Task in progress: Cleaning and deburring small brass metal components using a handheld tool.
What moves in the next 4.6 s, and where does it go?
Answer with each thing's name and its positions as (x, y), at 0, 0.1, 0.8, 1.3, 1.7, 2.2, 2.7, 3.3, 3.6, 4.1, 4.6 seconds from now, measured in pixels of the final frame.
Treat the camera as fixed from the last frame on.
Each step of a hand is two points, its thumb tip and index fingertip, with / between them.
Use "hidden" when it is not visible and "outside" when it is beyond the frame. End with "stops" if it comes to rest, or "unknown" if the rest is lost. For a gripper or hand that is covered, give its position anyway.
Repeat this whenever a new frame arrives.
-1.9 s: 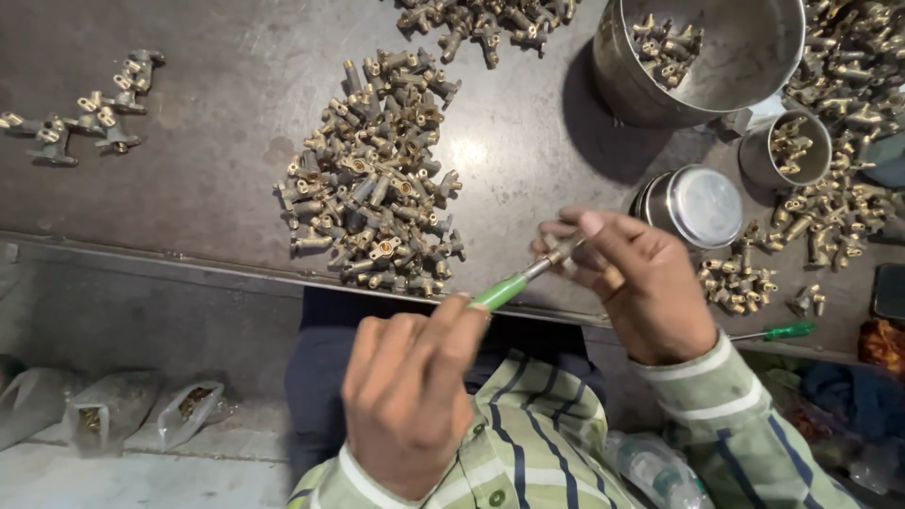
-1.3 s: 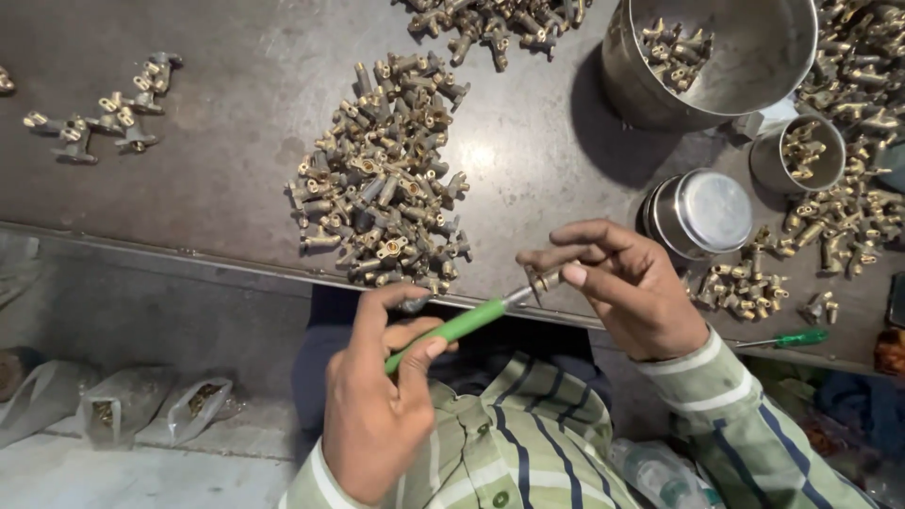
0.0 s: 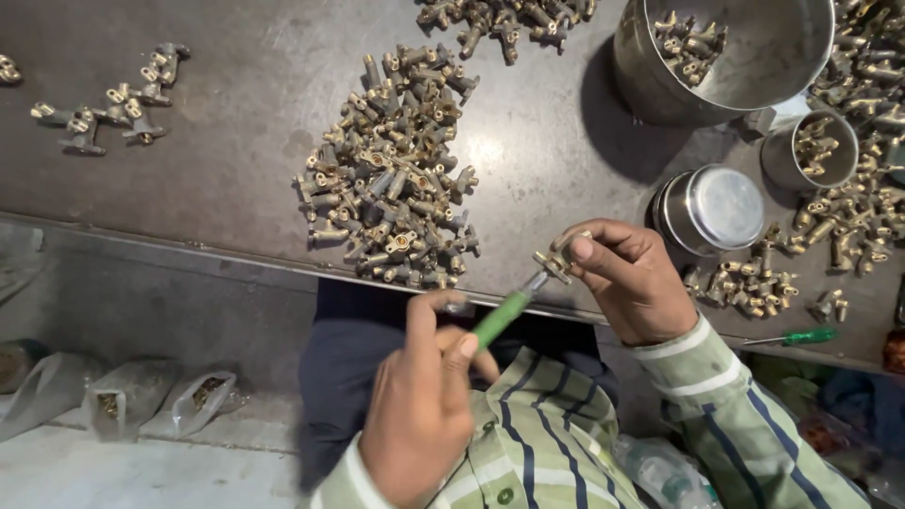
green-handled tool: (495, 322) (491, 308) (488, 303) (484, 327) (483, 308) (476, 316) (449, 305) (385, 318) (399, 310) (438, 280) (443, 323)
small brass valve fitting: (557, 260) (557, 258) (561, 257) (606, 236) (587, 236) (556, 261) (766, 46) hidden hidden hidden hidden
small brass valve fitting: (464, 181) (464, 181) (464, 181) (464, 181) (464, 181) (464, 181) (464, 181) (464, 181) (464, 181) (509, 216) (501, 269)
left hand: (473, 342)/(462, 305) (472, 324)/(462, 287) (462, 329)/(463, 306) (473, 343)/(449, 300) (453, 337)/(450, 307) (455, 346)/(439, 318) (440, 322)/(413, 277) (373, 338)/(342, 301) (387, 330)/(357, 288) (428, 298)/(405, 262) (437, 334)/(418, 290)
right hand: (583, 247)/(565, 245) (584, 244)/(565, 242) (581, 251)/(561, 251) (635, 236)/(611, 220) (614, 235)/(584, 215) (575, 264)/(556, 256) (842, 59)/(855, 13) (455, 265)/(478, 238) (475, 221)/(487, 197) (521, 222)/(512, 198) (518, 272)/(510, 248)

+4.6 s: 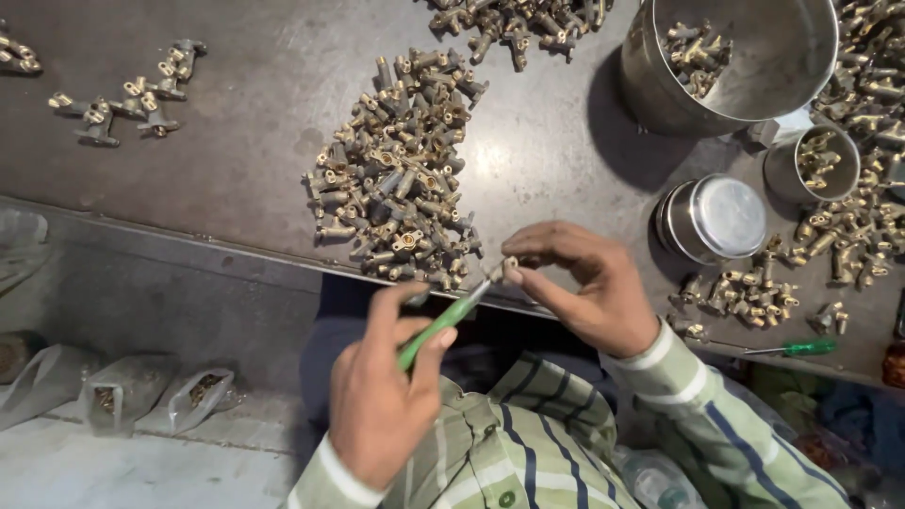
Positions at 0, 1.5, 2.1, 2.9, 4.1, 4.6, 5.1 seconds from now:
green-handled tool: (447, 320) (634, 370) (635, 364) (514, 276) (495, 282) (506, 334) (504, 325)
small brass valve fitting: (506, 267) hidden hidden (591, 220) (577, 240) (618, 284) (577, 261)
left hand: (440, 330)/(423, 286) (505, 335)/(527, 254) (521, 337)/(540, 259) (482, 307)/(485, 267) (446, 323)/(471, 280) (483, 341)/(464, 285) (471, 335)/(467, 296)
right hand: (522, 271)/(515, 247) (583, 316)/(547, 283) (590, 303)/(552, 277) (621, 201)/(590, 207) (598, 242)/(556, 221) (634, 277)/(631, 312) (589, 264)/(571, 253)

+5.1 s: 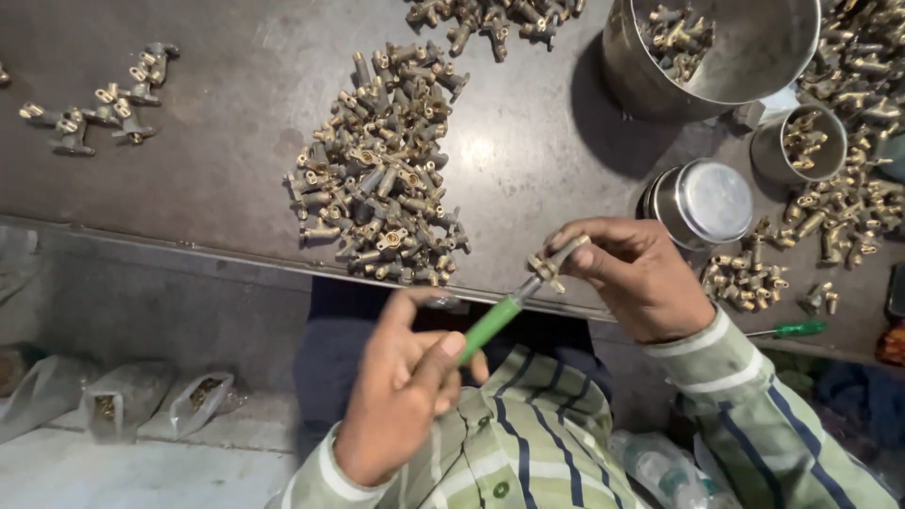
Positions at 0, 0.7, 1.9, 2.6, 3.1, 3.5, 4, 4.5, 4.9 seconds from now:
green-handled tool: (488, 327) (483, 316) (495, 336) (467, 315) (477, 302) (425, 307) (383, 317) (456, 303) (450, 325)
small brass valve fitting: (557, 260) (548, 254) (575, 263) (551, 254) (596, 215) hidden hidden hidden hidden
small brass valve fitting: hidden hidden hidden hidden hidden hidden (454, 218) (519, 244) (497, 270)
left hand: (454, 338)/(449, 299) (464, 308)/(453, 275) (474, 337)/(473, 297) (458, 329)/(442, 280) (468, 313)/(441, 252) (418, 319)/(391, 273) (373, 332)/(343, 297) (447, 316)/(427, 271) (437, 336)/(417, 291)
right hand: (571, 261)/(555, 250) (577, 240)/(560, 237) (591, 267)/(569, 248) (588, 261)/(558, 241) (606, 216)/(592, 203) (707, 90)/(699, 98) (481, 226)/(457, 209) (536, 261)/(530, 251) (506, 307)/(508, 288)

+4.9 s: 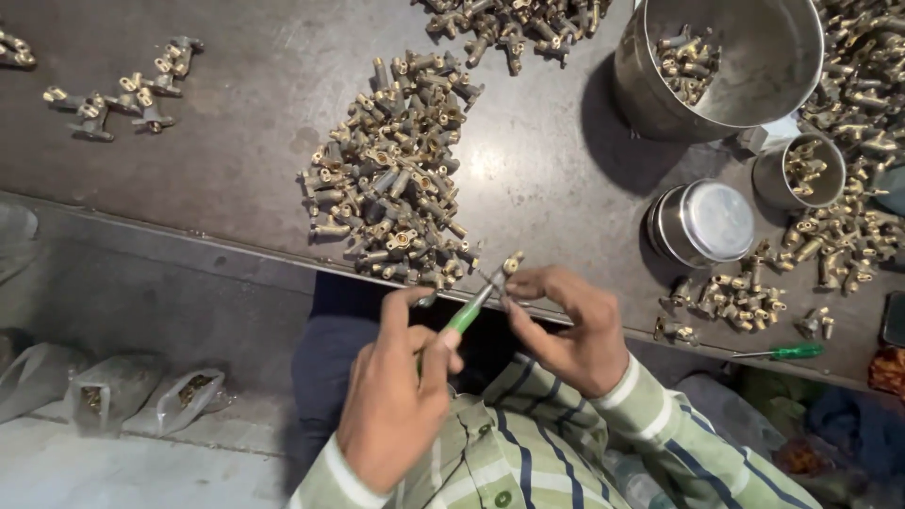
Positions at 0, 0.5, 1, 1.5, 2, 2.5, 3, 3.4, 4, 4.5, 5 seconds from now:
green-handled tool: (460, 322) (464, 333) (522, 335) (615, 377) (629, 382) (506, 293) (516, 286) (486, 299) (505, 317) (506, 292) (495, 315)
small brass valve fitting: (508, 271) (511, 274) hidden hidden hidden hidden (572, 251) (559, 252) (571, 250) (566, 251) (582, 265)
left hand: (447, 332)/(429, 287) (458, 337)/(435, 293) (518, 333)/(478, 265) (475, 323)/(513, 248) (498, 324)/(536, 247) (502, 321)/(468, 263) (470, 313)/(492, 275) (451, 321)/(455, 274) (479, 330)/(471, 291) (488, 306)/(484, 266) (486, 322)/(474, 273)
right hand: (515, 309)/(518, 290) (525, 271)/(511, 250) (544, 295)/(516, 279) (576, 320)/(546, 282) (593, 313)/(553, 283) (549, 268)/(528, 258) (601, 226)/(573, 216) (588, 251)/(567, 230) (594, 247)/(573, 238) (595, 238)/(575, 236) (629, 244)/(576, 231)

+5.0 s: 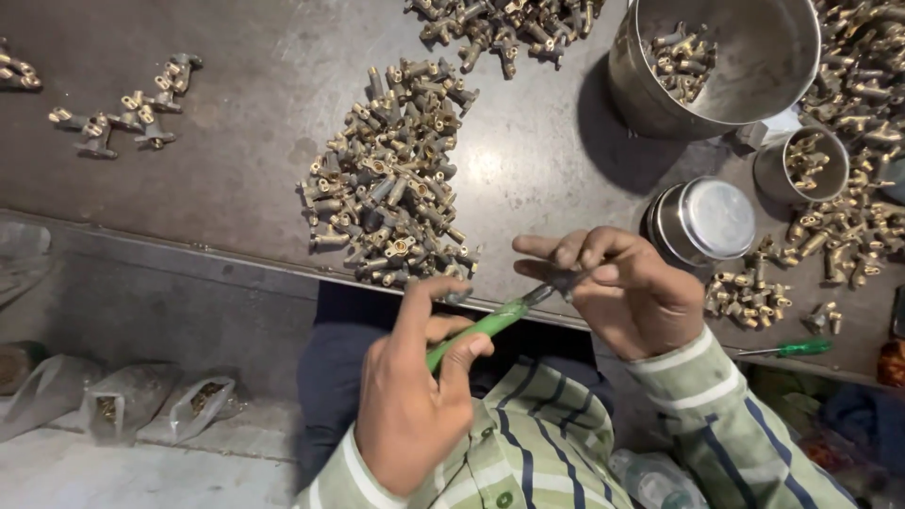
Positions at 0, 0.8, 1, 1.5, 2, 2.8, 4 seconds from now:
green-handled tool: (482, 329) (474, 327) (472, 334) (476, 330) (468, 330) (371, 314) (369, 315)
small brass valve fitting: (566, 277) (562, 262) (562, 292) (565, 274) (539, 292) hidden hidden
left hand: (473, 336)/(460, 288) (471, 333)/(457, 280) (459, 341)/(445, 282) (464, 337)/(441, 275) (453, 337)/(439, 286) (366, 334)/(335, 293) (366, 335)/(333, 295)
right hand: (611, 256)/(558, 243) (585, 269)/(557, 254) (592, 267)/(558, 265) (586, 272)/(572, 256) (627, 210)/(600, 202) (494, 247)/(488, 233) (445, 228)/(448, 213)

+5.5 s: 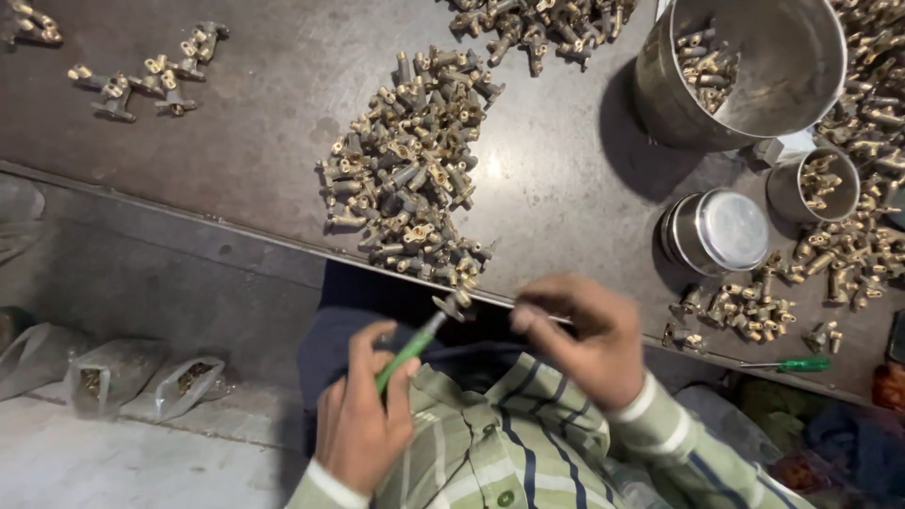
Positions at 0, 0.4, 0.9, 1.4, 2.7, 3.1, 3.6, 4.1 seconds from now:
green-handled tool: (406, 353) (495, 319) (594, 352) (642, 386) (488, 285) (504, 302) (499, 288) (518, 296)
small brass valve fitting: (457, 298) (578, 241) hidden hidden (602, 233) (595, 248) (574, 249) (585, 252)
left hand: (407, 363)/(386, 329) (484, 330)/(465, 286) (543, 342)/(509, 255) (525, 330)/(560, 249) (468, 303)/(461, 260) (479, 316)/(472, 265) (479, 307)/(476, 261) (503, 313)/(502, 269)
right hand: (520, 323)/(521, 293) (572, 240)/(555, 215) (588, 291)/(560, 272) (604, 316)/(569, 289) (626, 214)/(592, 202) (613, 246)/(586, 209) (599, 254)/(578, 231) (603, 250)/(583, 237)

